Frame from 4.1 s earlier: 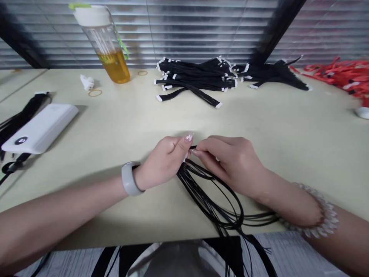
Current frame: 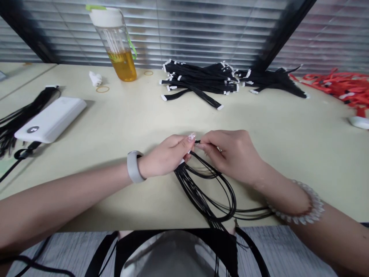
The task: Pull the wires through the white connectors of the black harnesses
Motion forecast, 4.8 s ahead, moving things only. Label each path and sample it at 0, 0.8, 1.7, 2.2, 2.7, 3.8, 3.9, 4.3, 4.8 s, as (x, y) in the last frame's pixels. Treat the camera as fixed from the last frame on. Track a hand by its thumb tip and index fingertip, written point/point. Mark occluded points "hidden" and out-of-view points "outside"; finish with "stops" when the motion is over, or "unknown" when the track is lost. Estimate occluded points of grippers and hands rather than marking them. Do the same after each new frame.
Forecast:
black wire harness with white connectors: (205, 186) (207, 167) (210, 163) (214, 187) (214, 188) (213, 192) (211, 194) (206, 194) (211, 190)
left hand: (197, 134)/(186, 156) (188, 122)/(183, 143) (185, 120)/(184, 141) (192, 136)/(189, 159) (192, 139)/(189, 162) (197, 139)/(188, 165) (198, 139)/(189, 165) (197, 137)/(189, 162) (196, 136)/(190, 162)
right hand: (202, 144)/(205, 150) (261, 98)/(258, 113) unknown

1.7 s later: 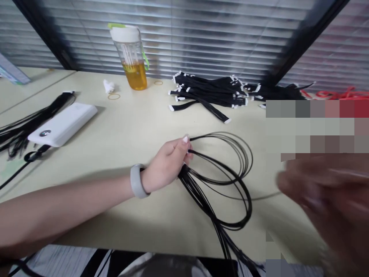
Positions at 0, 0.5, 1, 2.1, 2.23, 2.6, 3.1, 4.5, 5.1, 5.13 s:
black wire harness with white connectors: (214, 183) (218, 214) (218, 214) (216, 218) (215, 220) (209, 219) (215, 215) (217, 209) stops
left hand: (191, 136)/(188, 156) (197, 155)/(193, 177) (197, 157)/(193, 180) (202, 157)/(191, 183) (203, 158)/(192, 183) (202, 155)/(192, 180) (202, 154)/(193, 180) (206, 155)/(193, 177) (206, 163)/(193, 180) (206, 163)/(193, 179)

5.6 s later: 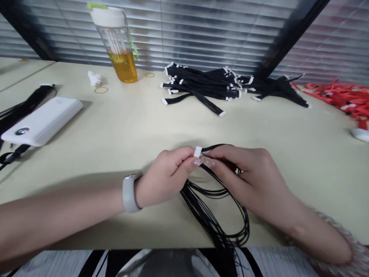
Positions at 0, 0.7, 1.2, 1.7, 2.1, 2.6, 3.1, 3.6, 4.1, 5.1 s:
black wire harness with white connectors: (213, 202) (209, 206) (212, 211) (213, 210) (213, 210) (213, 211) (210, 177) (210, 186) (211, 188) (210, 178)
left hand: (200, 158)/(190, 171) (202, 163)/(190, 177) (201, 160)/(194, 176) (201, 157)/(197, 174) (203, 159)/(200, 176) (202, 159)/(198, 176) (185, 133)/(186, 151) (186, 133)/(187, 150) (190, 136)/(187, 155) (189, 135)/(189, 152)
right hand: (207, 161)/(207, 166) (213, 164)/(208, 168) (206, 156)/(203, 166) (204, 153)/(203, 164) (199, 152)/(203, 164) (199, 152)/(211, 167) (223, 144)/(230, 138) (192, 178)/(197, 185) (194, 173)/(198, 183) (259, 131)/(255, 122)

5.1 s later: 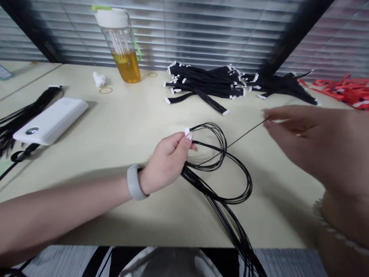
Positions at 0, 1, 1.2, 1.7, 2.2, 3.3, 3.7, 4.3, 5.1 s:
black wire harness with white connectors: (214, 177) (220, 194) (220, 194) (220, 195) (219, 198) (218, 182) (219, 183) (216, 178) (214, 181)
left hand: (193, 133)/(193, 151) (201, 150)/(196, 164) (202, 151)/(193, 166) (202, 153)/(194, 166) (203, 156)/(195, 170) (186, 133)/(188, 147) (190, 137)/(190, 149) (190, 132)/(189, 148) (191, 132)/(190, 153)
right hand: (266, 129)/(262, 120) (219, 148)/(221, 158) (220, 150)/(222, 161) (220, 153)/(221, 164) (216, 150)/(216, 159) (197, 171)/(210, 185) (196, 172)/(209, 187) (223, 165)/(228, 174) (223, 143)/(221, 145)

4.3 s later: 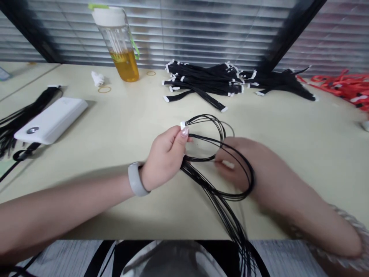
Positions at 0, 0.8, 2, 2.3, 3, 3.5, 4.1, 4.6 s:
black wire harness with white connectors: (214, 173) (213, 176) (213, 186) (213, 187) (212, 191) (212, 172) (213, 181) (213, 175)
left hand: (188, 128)/(187, 145) (189, 129)/(189, 150) (195, 137)/(192, 158) (196, 137)/(191, 158) (199, 141)/(191, 164) (187, 127)/(187, 147) (189, 130)/(188, 149) (189, 130)/(188, 149)
right hand: (222, 161)/(227, 169) (220, 139)/(219, 141) (217, 149)/(213, 153) (216, 150)/(213, 154) (216, 150)/(209, 155) (212, 158)/(235, 164) (198, 174)/(206, 185) (220, 162)/(223, 167)

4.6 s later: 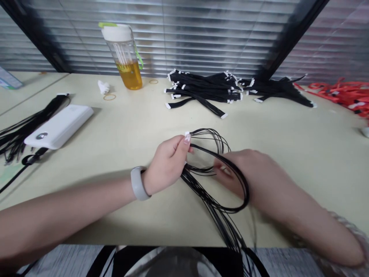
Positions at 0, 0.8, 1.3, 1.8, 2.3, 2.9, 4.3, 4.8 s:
black wire harness with white connectors: (213, 180) (213, 183) (214, 187) (215, 188) (213, 197) (211, 173) (212, 174) (212, 187)
left hand: (190, 136)/(189, 154) (191, 141)/(192, 158) (193, 147)/(194, 161) (194, 147)/(193, 163) (199, 154)/(193, 172) (183, 129)/(186, 147) (184, 134)/(188, 151) (191, 141)/(191, 161)
right hand: (220, 167)/(224, 172) (217, 151)/(218, 159) (214, 157)/(215, 165) (218, 157)/(215, 162) (210, 157)/(209, 164) (213, 170)/(238, 183) (277, 116)/(280, 86) (217, 151)/(218, 156)

